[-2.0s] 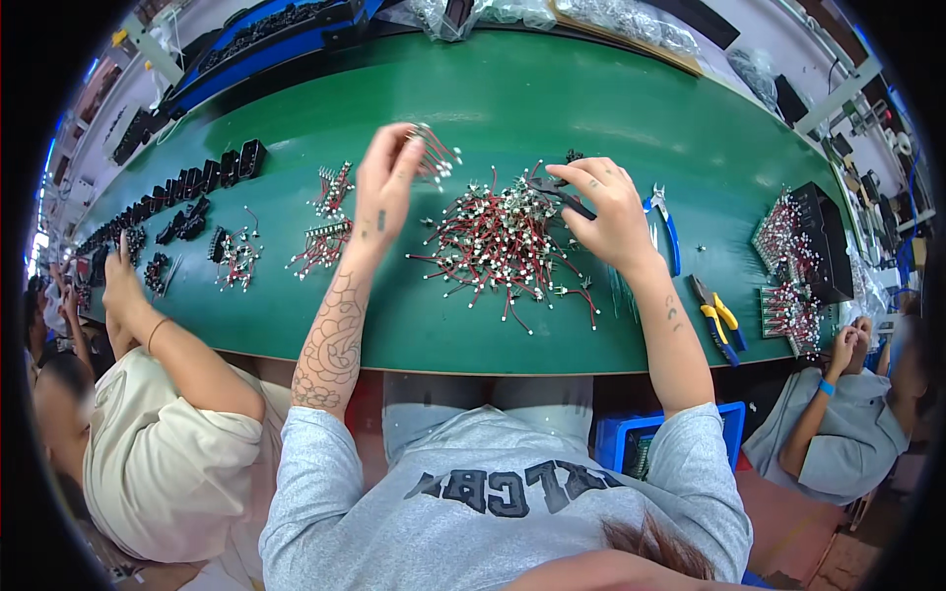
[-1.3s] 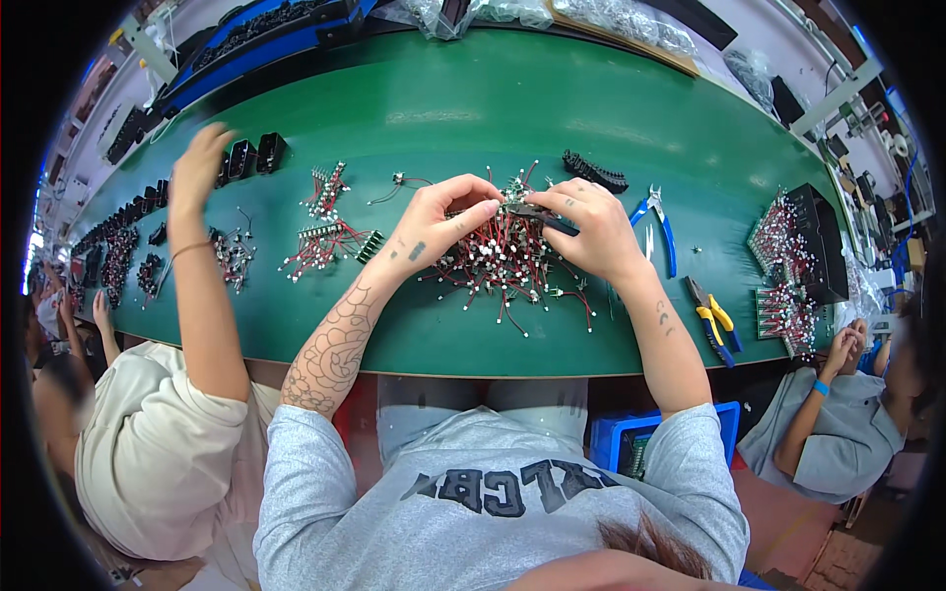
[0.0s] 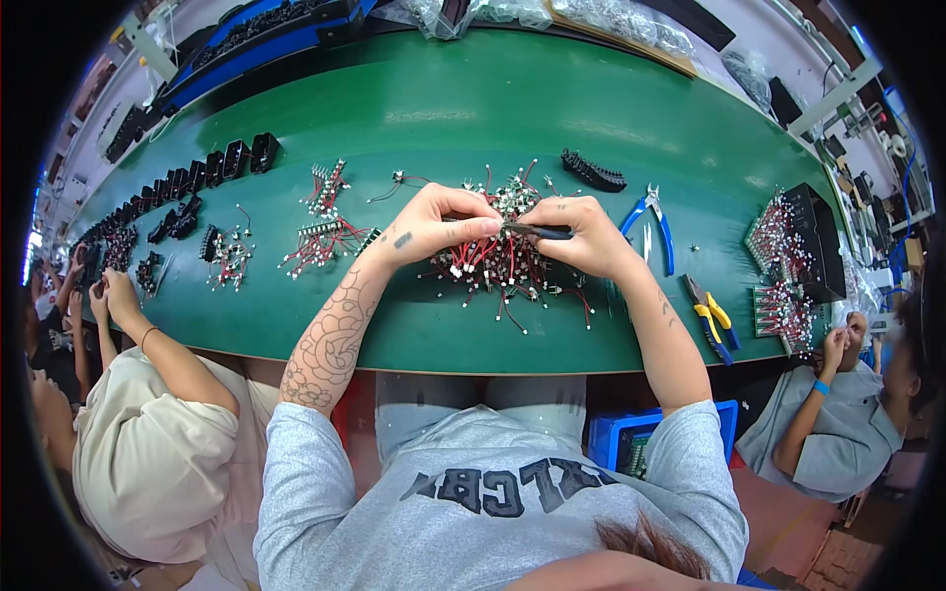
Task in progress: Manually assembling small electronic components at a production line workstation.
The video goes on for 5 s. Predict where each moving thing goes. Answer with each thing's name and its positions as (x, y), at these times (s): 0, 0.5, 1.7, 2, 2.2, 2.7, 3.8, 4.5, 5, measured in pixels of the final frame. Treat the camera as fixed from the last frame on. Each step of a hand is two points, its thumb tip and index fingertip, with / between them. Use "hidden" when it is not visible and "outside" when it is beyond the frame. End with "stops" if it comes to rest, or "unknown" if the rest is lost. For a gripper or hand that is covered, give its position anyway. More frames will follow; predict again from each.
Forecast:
black-handled pliers: (538, 230) (545, 212) (543, 218) (542, 219) (540, 221) (550, 206) (538, 218) (539, 227) (552, 208)
left hand: (494, 228)/(498, 230) (492, 203)/(500, 206) (492, 212)/(488, 207) (494, 218)/(491, 212) (495, 217)/(491, 211) (488, 209)/(490, 201) (493, 218)/(494, 212) (493, 222)/(493, 217) (484, 205)/(484, 202)
right hand: (537, 245)/(520, 227) (547, 224)/(532, 200) (544, 229)/(526, 205) (542, 229)/(526, 205) (543, 235)/(528, 212) (552, 214)/(540, 186) (544, 230)/(534, 211) (544, 238)/(528, 218) (555, 222)/(538, 195)

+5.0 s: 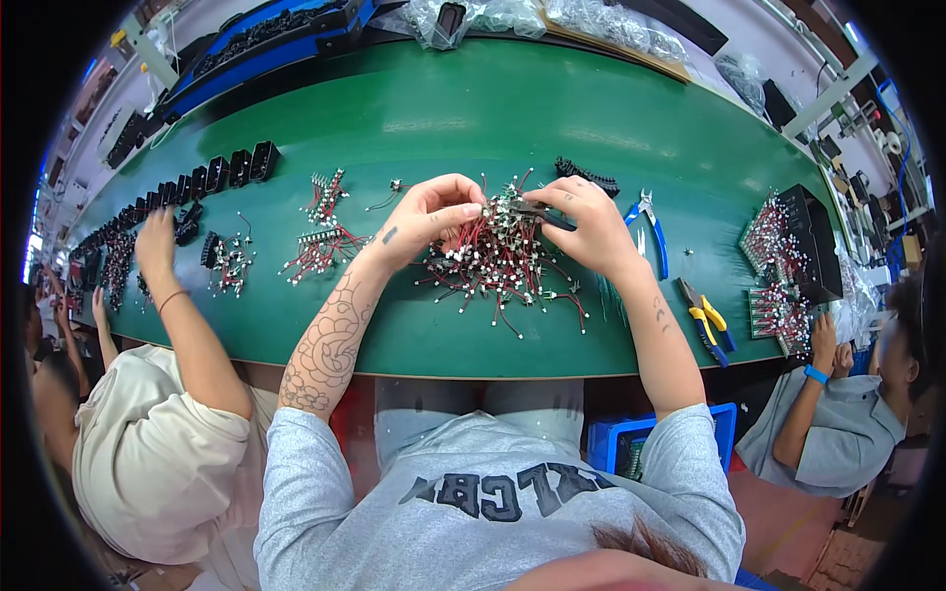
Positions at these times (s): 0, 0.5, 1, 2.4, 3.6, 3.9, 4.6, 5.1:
black-handled pliers: (545, 214) (535, 227) (533, 232) (539, 235) (537, 221) (538, 223) (541, 223) (534, 218)
circuit board strip with red wires: (470, 213) (475, 223) (478, 230) (484, 233) (485, 218) (489, 219) (488, 223) (485, 214)
left hand: (478, 212)/(479, 208) (489, 225)/(489, 220) (483, 233)/(486, 227) (486, 233)/(490, 230) (486, 216)/(486, 211) (488, 220)/(491, 213) (486, 225)/(489, 219) (484, 216)/(484, 209)
right hand: (550, 228)/(532, 201) (537, 234)/(522, 212) (535, 251)/(518, 228) (537, 250)/(520, 233) (541, 227)/(527, 201) (544, 229)/(527, 206) (539, 238)/(525, 218) (541, 228)/(527, 201)

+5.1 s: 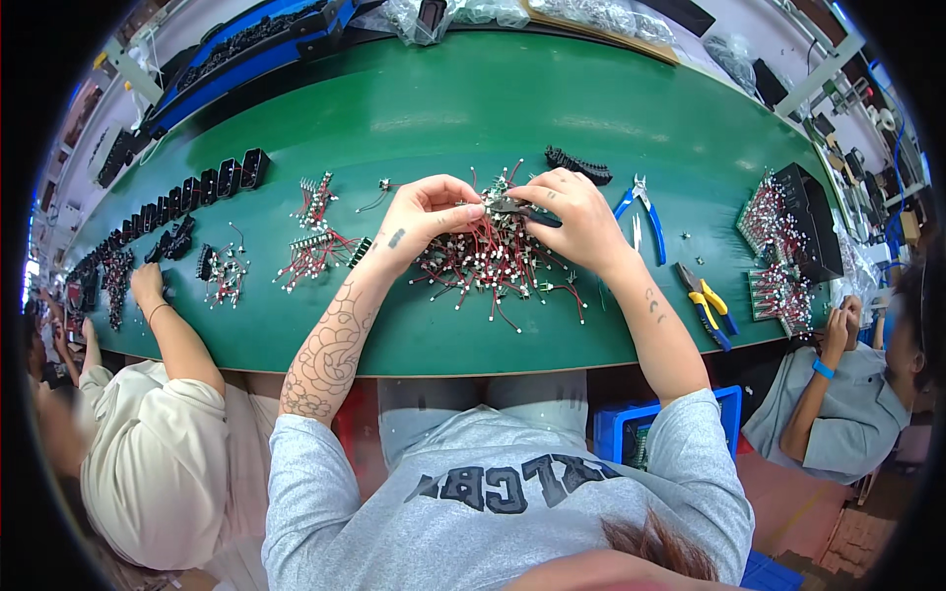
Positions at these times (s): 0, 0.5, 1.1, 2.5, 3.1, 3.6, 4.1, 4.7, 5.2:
black-handled pliers: (528, 211) (527, 220) (544, 198) (547, 201) (534, 212) (530, 218) (546, 198) (531, 216) (530, 220)
right hand: (535, 220)/(519, 194) (533, 229)/(518, 205) (545, 206)/(531, 181) (538, 228)/(524, 205) (535, 218)/(521, 194) (530, 230)/(521, 212) (544, 205)/(532, 179) (532, 222)/(519, 200) (529, 231)/(513, 212)

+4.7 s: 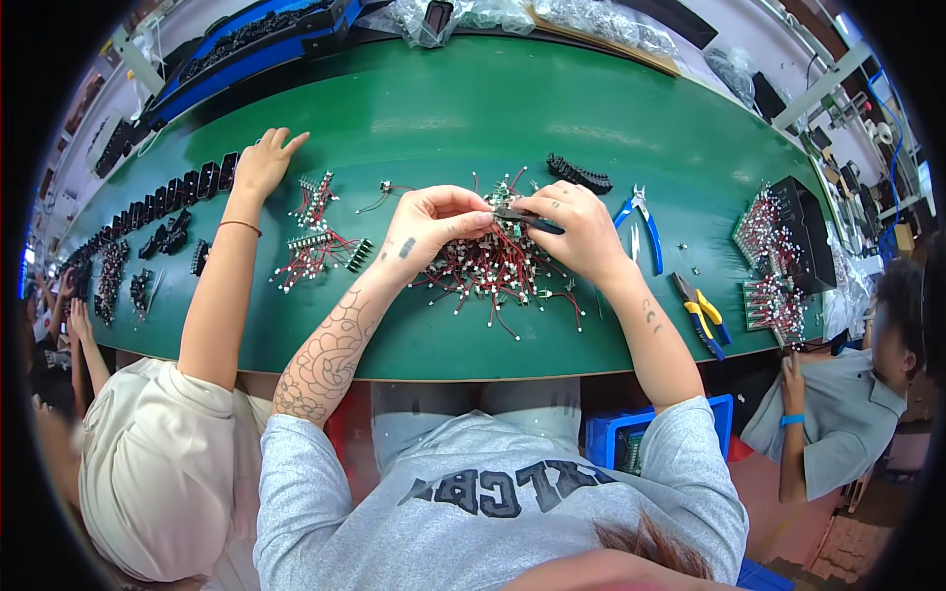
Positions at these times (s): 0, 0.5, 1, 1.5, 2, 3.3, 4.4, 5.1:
black-handled pliers: (531, 222) (529, 226) (529, 224) (541, 206) (546, 199) (529, 219) (545, 203) (551, 196)
small single board with wire: (386, 186) (386, 186) (386, 186) (386, 186) (393, 172) (493, 209) hidden hidden
circuit board strip with red wires: (321, 194) (321, 194) (321, 194) (321, 194) (321, 194) (321, 194) hidden (292, 174)
left hand: (482, 219)/(487, 212) (482, 225)/(488, 218) (482, 222)/(488, 218) (459, 208)/(469, 196) (389, 180)/(393, 167) (479, 225)/(488, 211) (318, 179)/(306, 176) (292, 162)/(295, 162)
right hand: (532, 228)/(519, 205) (528, 237)/(513, 218) (528, 238)/(512, 220) (543, 214)/(529, 186) (546, 208)/(533, 180) (532, 224)/(522, 204) (551, 208)/(535, 178) (551, 202)/(537, 168)

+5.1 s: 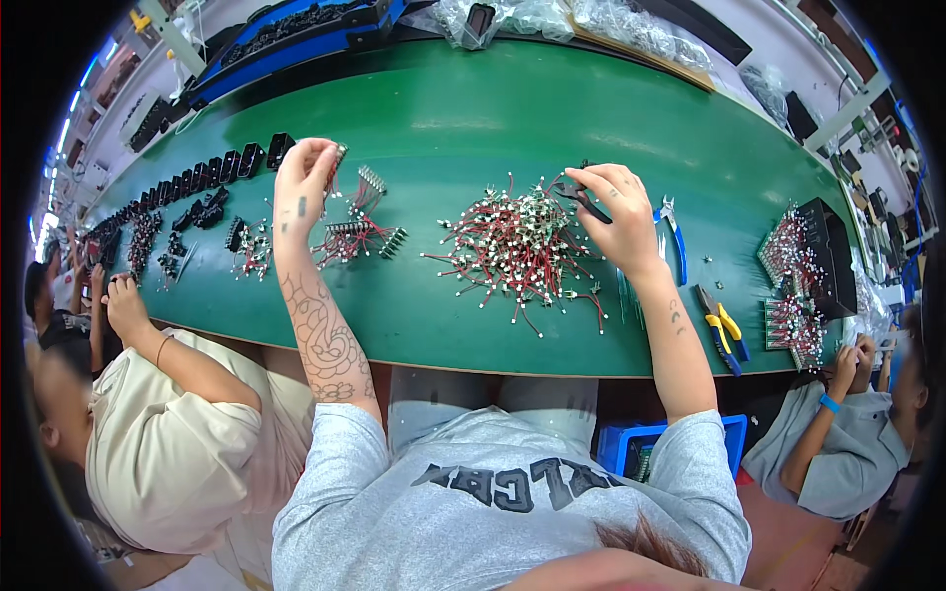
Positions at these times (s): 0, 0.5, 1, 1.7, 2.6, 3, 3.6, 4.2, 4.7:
black-handled pliers: (582, 201) (568, 215) (562, 220) (561, 226) (575, 215) (564, 222) (566, 222) (578, 214) (563, 220)
circuit board strip with red wires: (334, 160) (494, 210) stops
left hand: (334, 149)/(336, 149) (506, 204)/(511, 198) (515, 219)/(518, 214) (516, 226)/(519, 221) (510, 212)/(514, 207) (518, 216)/(521, 213) stops
right hand: (582, 207)/(571, 173) (569, 224)/(555, 195) (563, 226)/(555, 203) (567, 233)/(555, 212) (574, 233)/(557, 207) (565, 231)/(554, 207) (566, 228)/(557, 207) (569, 240)/(554, 220) (569, 229)/(552, 204)

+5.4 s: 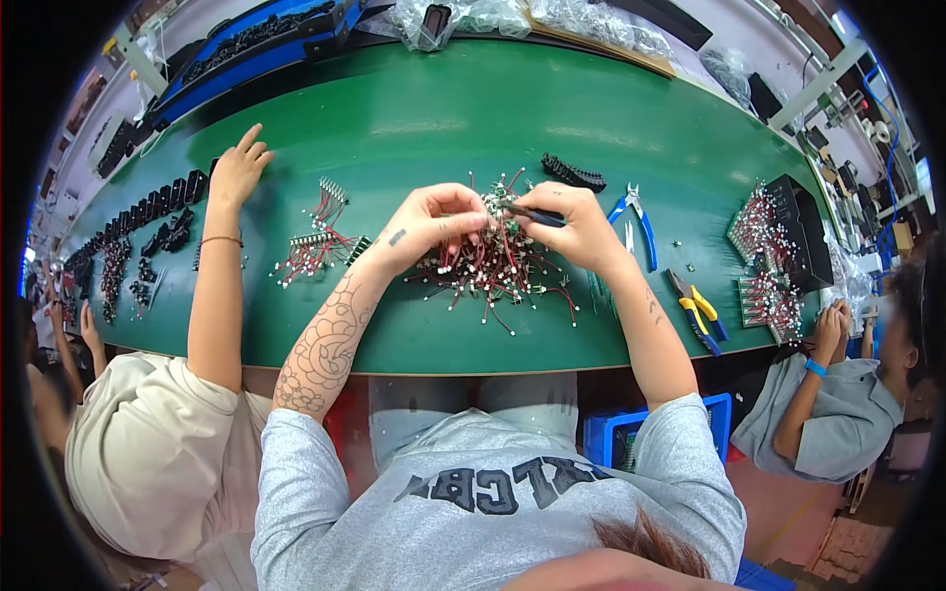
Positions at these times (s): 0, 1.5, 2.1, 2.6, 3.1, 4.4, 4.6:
left hand: (477, 223)/(479, 218) (470, 211)/(472, 198) (475, 219)/(477, 209) (478, 219)/(479, 211) (478, 223)/(481, 215) (477, 212)/(477, 206) (472, 203)/(470, 199)
right hand: (527, 232)/(516, 212) (530, 218)/(520, 191) (531, 224)/(518, 202) (524, 230)/(516, 212) (521, 238)/(511, 221) (533, 223)/(522, 197) (534, 222)/(522, 195)

